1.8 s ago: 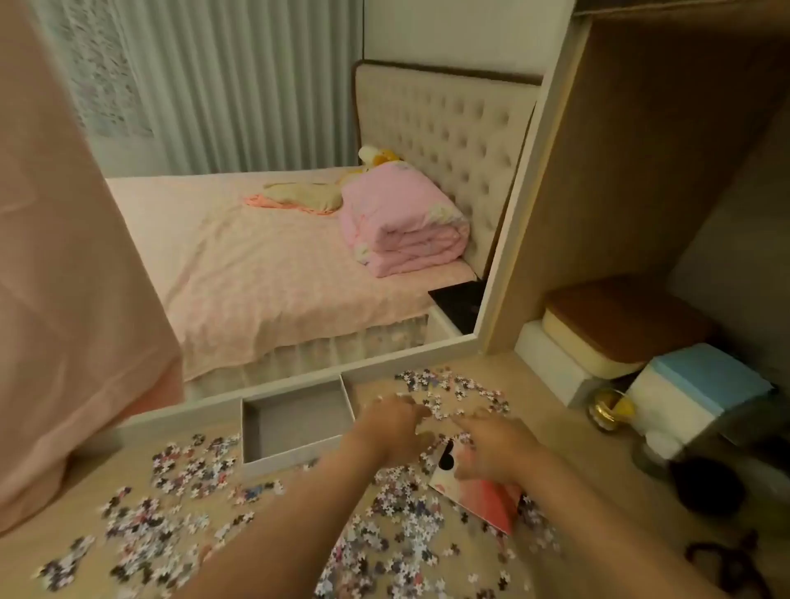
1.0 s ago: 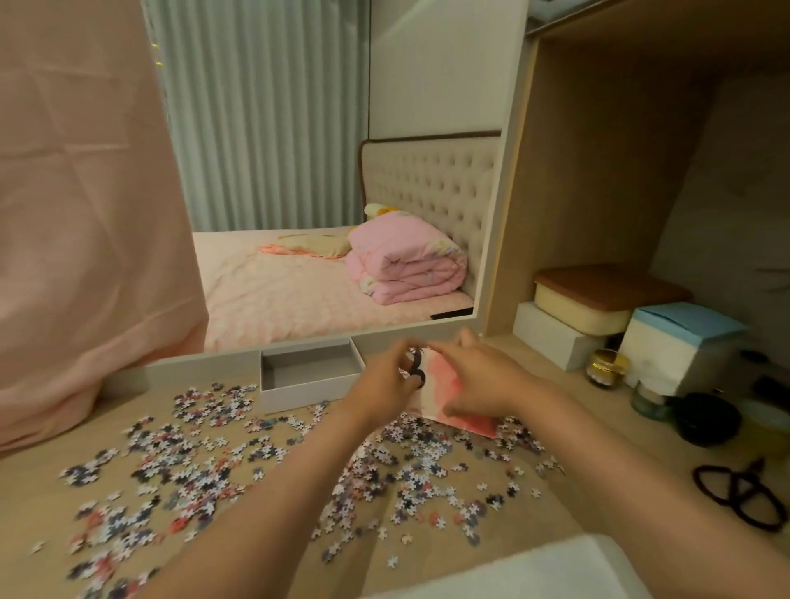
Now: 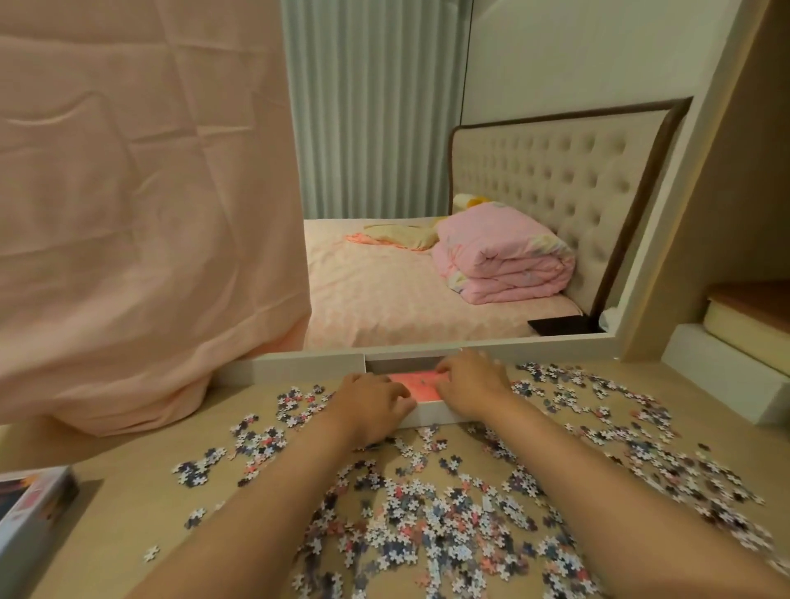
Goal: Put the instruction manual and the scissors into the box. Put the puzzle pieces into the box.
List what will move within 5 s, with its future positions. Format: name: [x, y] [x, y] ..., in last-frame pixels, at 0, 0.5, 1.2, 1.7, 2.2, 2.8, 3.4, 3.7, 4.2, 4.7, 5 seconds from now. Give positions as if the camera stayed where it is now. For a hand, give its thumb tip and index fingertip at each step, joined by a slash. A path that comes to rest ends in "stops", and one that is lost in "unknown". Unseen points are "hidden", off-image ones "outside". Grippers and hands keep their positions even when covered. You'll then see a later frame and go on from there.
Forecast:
bunch of jigsaw puzzle pieces: [432, 506] [432, 506] [432, 506] [405, 491] [398, 483] [416, 367] [469, 538] [469, 538] [462, 510] [437, 495] [433, 474]
left hand: [411, 393]/[408, 400] [399, 401]/[400, 406] [405, 480]/[400, 430] [410, 489]/[397, 435] [400, 482]/[401, 458] [413, 363]/[411, 361] [443, 424]/[445, 411] [467, 494]/[454, 439] [452, 513]/[441, 453] [429, 490]/[431, 464] [424, 465]/[425, 463]
right hand: [433, 375]/[435, 366] [435, 385]/[425, 394] [434, 450]/[417, 420] [411, 484]/[413, 442] [405, 478]/[399, 471] [419, 367]/[409, 363] [485, 421]/[466, 419] [484, 455]/[458, 433] [465, 539]/[461, 452] [435, 494]/[428, 459] [436, 474]/[428, 462]

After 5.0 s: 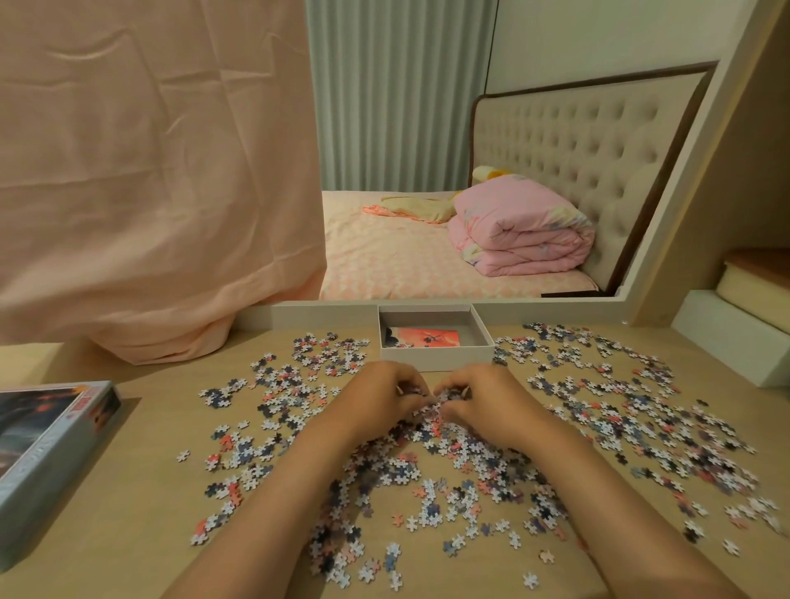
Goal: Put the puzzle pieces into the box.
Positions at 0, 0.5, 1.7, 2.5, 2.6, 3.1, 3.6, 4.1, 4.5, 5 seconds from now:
open white cardboard box: [433, 337] [433, 337] [433, 337] [433, 337] [433, 337] [433, 337] [433, 337] [433, 337] [434, 342] [442, 361]
bunch of jigsaw puzzle pieces: [433, 399] [425, 334] [472, 444] [439, 430] [438, 427] [428, 417] [422, 350] [424, 422] stops
left hand: [427, 397]/[427, 396] [416, 320]/[415, 343] [459, 418]/[455, 383] [439, 444]/[439, 394] [437, 442]/[433, 385] [423, 428]/[427, 402] [417, 360]/[417, 358] [414, 320]/[422, 317] [418, 350]/[426, 347] [421, 403]/[431, 388]
right hand: [437, 406]/[430, 395] [433, 326]/[430, 322] [498, 394]/[478, 391] [438, 450]/[441, 393] [437, 447]/[443, 387] [422, 435]/[418, 401] [432, 373]/[429, 359] [448, 319]/[436, 314] [453, 349]/[440, 349] [471, 386]/[452, 387]

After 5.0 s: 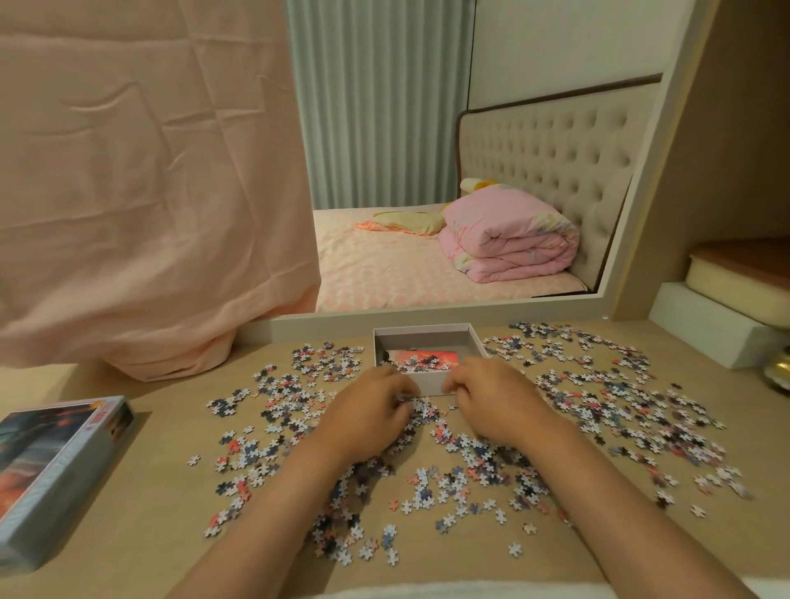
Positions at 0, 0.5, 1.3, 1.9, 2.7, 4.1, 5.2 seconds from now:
bunch of jigsaw puzzle pieces: [426, 420] [428, 430] [407, 422] [419, 351] [435, 443] [417, 437] [423, 337]
left hand: [412, 399]/[420, 385] [406, 441]/[401, 381] [409, 433]/[410, 404] [420, 358]/[416, 351] [431, 386]/[437, 384] [410, 454]/[409, 403] [417, 339]/[416, 328]
right hand: [457, 380]/[440, 383] [461, 449]/[448, 398] [401, 431]/[401, 404] [432, 357]/[428, 347] [451, 349]/[446, 334] [424, 453]/[425, 404] [435, 339]/[432, 339]

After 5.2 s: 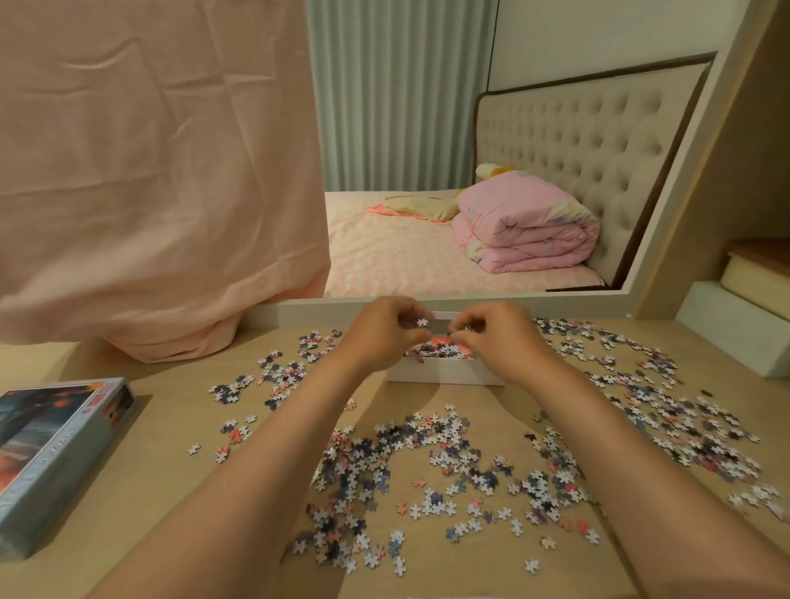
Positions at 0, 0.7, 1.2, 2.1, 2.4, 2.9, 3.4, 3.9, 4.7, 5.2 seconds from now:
bunch of jigsaw puzzle pieces: [438, 330] [389, 442] [314, 358] [335, 410] [342, 411] [360, 404] [434, 339] [383, 443] [380, 419] [413, 349]
left hand: [431, 333]/[431, 320] [361, 320]/[367, 311] [327, 369]/[312, 326] [327, 421]/[335, 358] [340, 418]/[346, 383] [346, 397]/[355, 395] [431, 322]/[435, 328] [390, 380]/[391, 356] [375, 420]/[383, 403] [406, 358]/[406, 356]
right hand: [451, 333]/[448, 332] [395, 315]/[382, 315] [321, 355]/[325, 328] [350, 412]/[339, 378] [343, 424]/[347, 386] [372, 419]/[364, 412] [448, 350]/[432, 341] [397, 403]/[387, 377] [382, 439]/[373, 409] [421, 362]/[421, 351]

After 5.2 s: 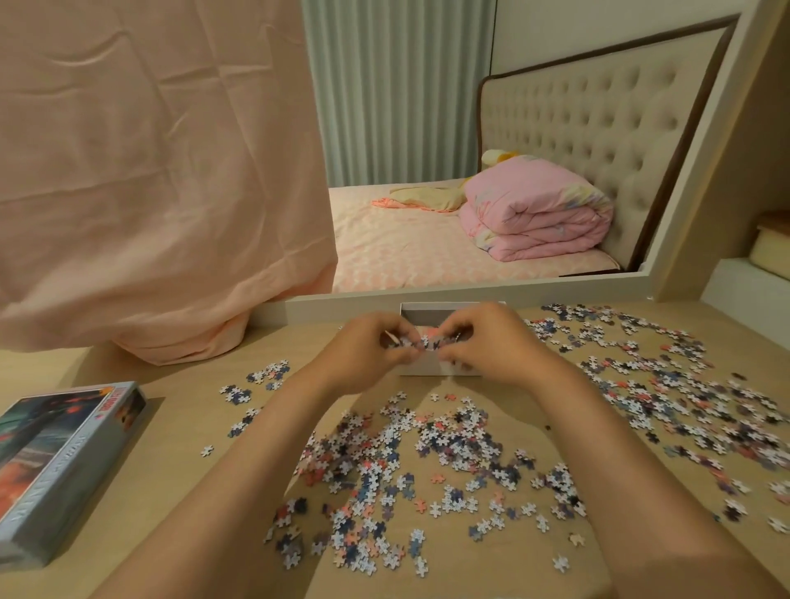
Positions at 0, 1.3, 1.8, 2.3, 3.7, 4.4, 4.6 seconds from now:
bunch of jigsaw puzzle pieces: [426, 341] [440, 426] [432, 427] [434, 399] [431, 439] [419, 439] [420, 437]
left hand: [419, 351]/[419, 348] [442, 444]/[446, 405] [427, 446]/[432, 405] [433, 407]/[435, 397] [426, 440]/[425, 403] [420, 453]/[412, 392] [423, 450]/[422, 406]
right hand: [434, 355]/[434, 344] [444, 446]/[435, 408] [424, 458]/[435, 403] [439, 405]/[436, 402] [442, 408]/[424, 397] [441, 432]/[439, 398] [425, 445]/[419, 407]

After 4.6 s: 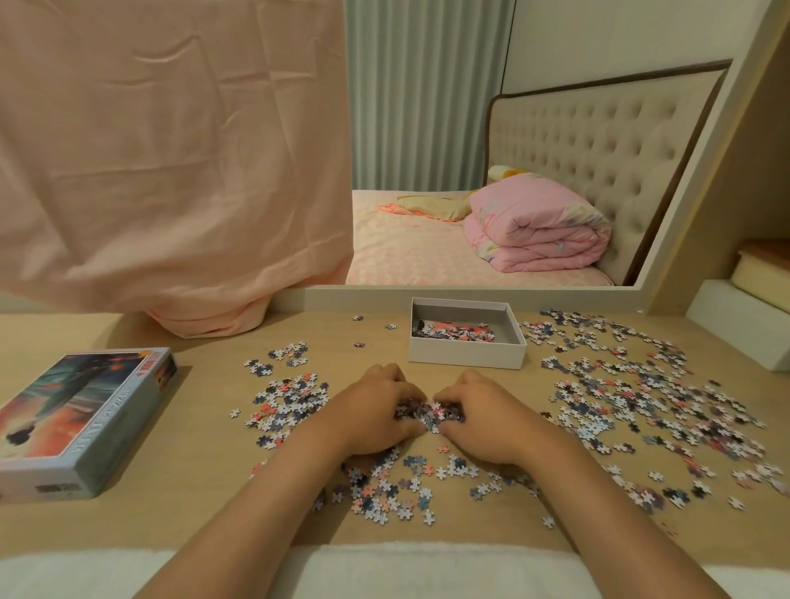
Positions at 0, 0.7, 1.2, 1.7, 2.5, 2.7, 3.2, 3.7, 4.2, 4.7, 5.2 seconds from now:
open white cardboard box: [465, 332] [465, 332] [465, 332] [465, 332] [465, 332] [465, 332] [465, 332] [465, 332] [465, 332] [457, 331] [403, 342]
bunch of jigsaw puzzle pieces: [430, 413] [426, 407] [462, 303] [452, 329] [308, 408] [314, 406] [316, 395] [386, 425] [402, 429] [396, 448] [396, 448]
left hand: [432, 423]/[431, 387] [421, 410]/[425, 397] [457, 306]/[458, 299] [440, 319]/[447, 320] [327, 356]/[313, 322] [336, 354]/[328, 324] [326, 411]/[318, 351] [402, 427]/[387, 360] [406, 402]/[406, 370] [419, 350]/[420, 320] [354, 354]/[364, 337]
right hand: [433, 419]/[428, 388] [435, 413]/[423, 406] [477, 310]/[469, 304] [463, 321]/[455, 320] [331, 334]/[355, 312] [333, 342]/[339, 326] [321, 379]/[320, 351] [396, 389]/[375, 391] [414, 401]/[395, 383] [443, 357]/[430, 323] [404, 362]/[380, 344]

